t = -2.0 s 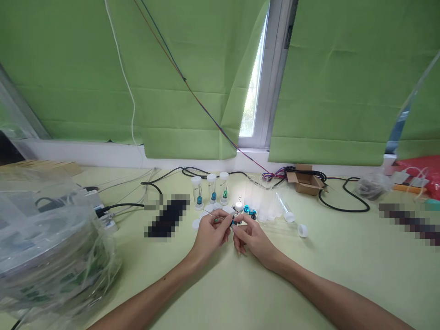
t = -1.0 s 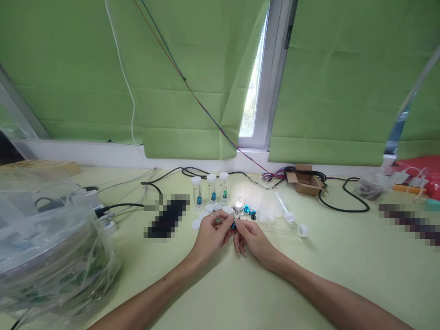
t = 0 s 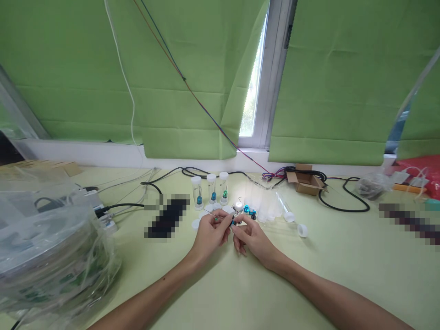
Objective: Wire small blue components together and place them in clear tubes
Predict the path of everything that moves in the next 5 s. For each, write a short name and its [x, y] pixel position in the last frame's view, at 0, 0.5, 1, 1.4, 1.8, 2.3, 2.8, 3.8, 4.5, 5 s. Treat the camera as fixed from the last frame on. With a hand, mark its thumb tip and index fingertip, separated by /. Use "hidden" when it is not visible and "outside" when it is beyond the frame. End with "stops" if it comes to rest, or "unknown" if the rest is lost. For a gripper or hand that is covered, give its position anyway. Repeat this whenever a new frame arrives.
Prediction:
right hand: [232, 225]/[234, 226] [236, 217]/[233, 234] [236, 219]/[231, 238] [232, 226]/[234, 228] [236, 218]/[233, 235] [234, 220]/[234, 235] [234, 221]/[234, 229] [235, 218]/[233, 233] [235, 218]/[233, 234] [235, 219]/[232, 236]

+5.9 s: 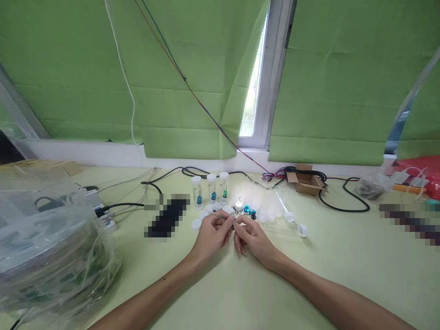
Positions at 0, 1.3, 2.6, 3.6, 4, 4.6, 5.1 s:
left hand: [236, 216]/[234, 225] [237, 217]/[229, 237] [236, 216]/[225, 235] [240, 223]/[237, 222] [237, 221]/[232, 225] [236, 230]/[232, 236] [238, 232]/[241, 237]
right hand: [235, 222]/[234, 233] [234, 224]/[236, 228] [235, 223]/[234, 233] [242, 214]/[240, 236] [245, 212]/[243, 227] [246, 213]/[245, 219] [237, 223]/[233, 218]

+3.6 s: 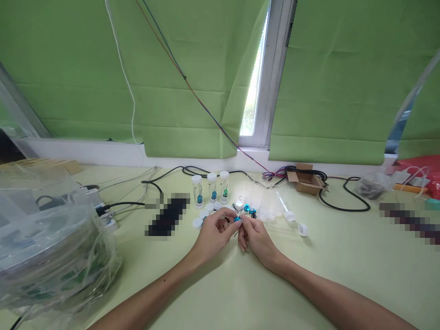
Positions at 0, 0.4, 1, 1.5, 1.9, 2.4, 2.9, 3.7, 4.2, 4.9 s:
blue bell-shaped component with metal wire: [237, 219] [234, 219] [233, 227] [235, 229] [238, 232] [239, 226] [238, 227] [238, 234] [237, 238] [238, 239]
left hand: [241, 222]/[238, 221] [238, 220]/[233, 224] [237, 229]/[233, 235] [238, 231]/[241, 236] [235, 232]/[235, 238] [237, 227]/[241, 227] [240, 231]/[240, 234] [234, 203]/[235, 201] [248, 193]/[246, 175] [249, 187]/[247, 175]
right hand: [242, 213]/[241, 235] [245, 211]/[244, 226] [246, 212]/[245, 218] [237, 222]/[233, 217] [239, 221]/[236, 223] [245, 214]/[239, 216] [249, 212]/[244, 213] [246, 218]/[239, 219] [241, 222]/[235, 225] [240, 226]/[234, 227]

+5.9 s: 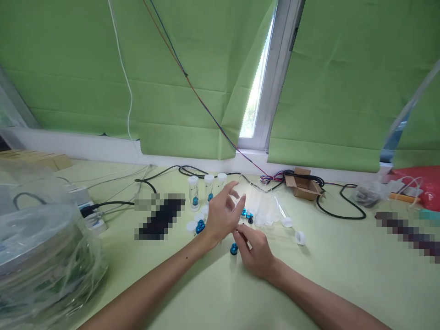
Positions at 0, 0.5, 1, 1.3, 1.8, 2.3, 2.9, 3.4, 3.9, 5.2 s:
blue bell-shaped component with metal wire: [234, 248] [239, 232] [252, 211] [247, 214] [238, 216] [234, 219] [230, 221] [229, 221] [227, 222] [219, 228]
clear plastic tube: [237, 195] [229, 210] [228, 219] stops
left hand: [244, 197]/[239, 185] [230, 217]/[231, 206] [228, 224]/[234, 213] [231, 225]/[236, 213] [230, 224]/[236, 212] [231, 225]/[236, 212] [231, 226]/[237, 213] [230, 225]/[235, 211] [228, 224]/[235, 212] [224, 222]/[234, 213]
right hand: [237, 234]/[235, 243] [250, 219]/[244, 220] [270, 206]/[267, 203] [266, 204]/[264, 204] [254, 204]/[254, 210] [252, 206]/[255, 215] [250, 208]/[254, 217] [252, 206]/[255, 212] [252, 207]/[254, 215] [243, 214]/[247, 223]

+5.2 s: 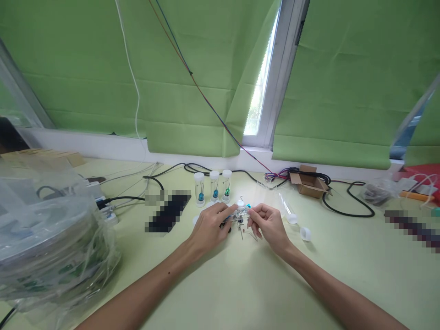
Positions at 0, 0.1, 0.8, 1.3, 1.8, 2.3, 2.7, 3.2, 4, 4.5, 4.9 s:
blue bell-shaped component with metal wire: [225, 222] [225, 222] hidden hidden hidden [225, 216] [228, 215] [235, 223] stops
clear plastic tube: [232, 217] [232, 217] [234, 220] [236, 223] [236, 228] [231, 211] [231, 208] [237, 217] [236, 223] stops
left hand: [230, 217]/[239, 208] [229, 216]/[239, 208] [224, 220]/[239, 214] [224, 223]/[239, 219] [225, 227]/[240, 222] [231, 216]/[236, 203] [238, 213]/[232, 203] [243, 223]/[239, 212] [231, 207]/[234, 204] [225, 203]/[233, 207] [226, 203]/[233, 208]
right hand: [248, 208]/[252, 218] [248, 209]/[252, 218] [246, 217]/[251, 225] [244, 226]/[253, 230] [244, 231]/[256, 233] [254, 202]/[251, 218] [242, 222]/[247, 231] [247, 223]/[246, 230] [244, 226]/[240, 225] [246, 226]/[242, 229] [247, 226]/[243, 229]

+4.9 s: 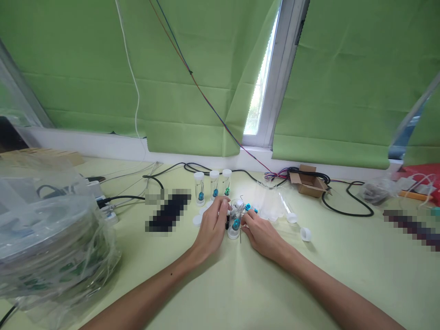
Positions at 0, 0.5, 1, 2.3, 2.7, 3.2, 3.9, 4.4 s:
clear plastic tube: [236, 223] [236, 223] [236, 223] [236, 223] [237, 221] [235, 218] [233, 214] [237, 219]
thin metal pin: [241, 236] [241, 236] [241, 236] [241, 236] [241, 236] [247, 220] [256, 198] [249, 210]
left hand: [226, 203]/[233, 207] [226, 202]/[232, 207] [228, 203]/[234, 207] [229, 205]/[237, 211] [237, 211]/[239, 210] [240, 215]/[236, 207] [240, 216]/[237, 208] [244, 221]/[242, 212]
right hand: [247, 226]/[243, 228] [251, 228]/[243, 228] [244, 226]/[242, 229] [245, 224]/[238, 227] [245, 223]/[239, 227] [254, 223]/[242, 229] [265, 204]/[260, 201] [258, 209]/[252, 208]

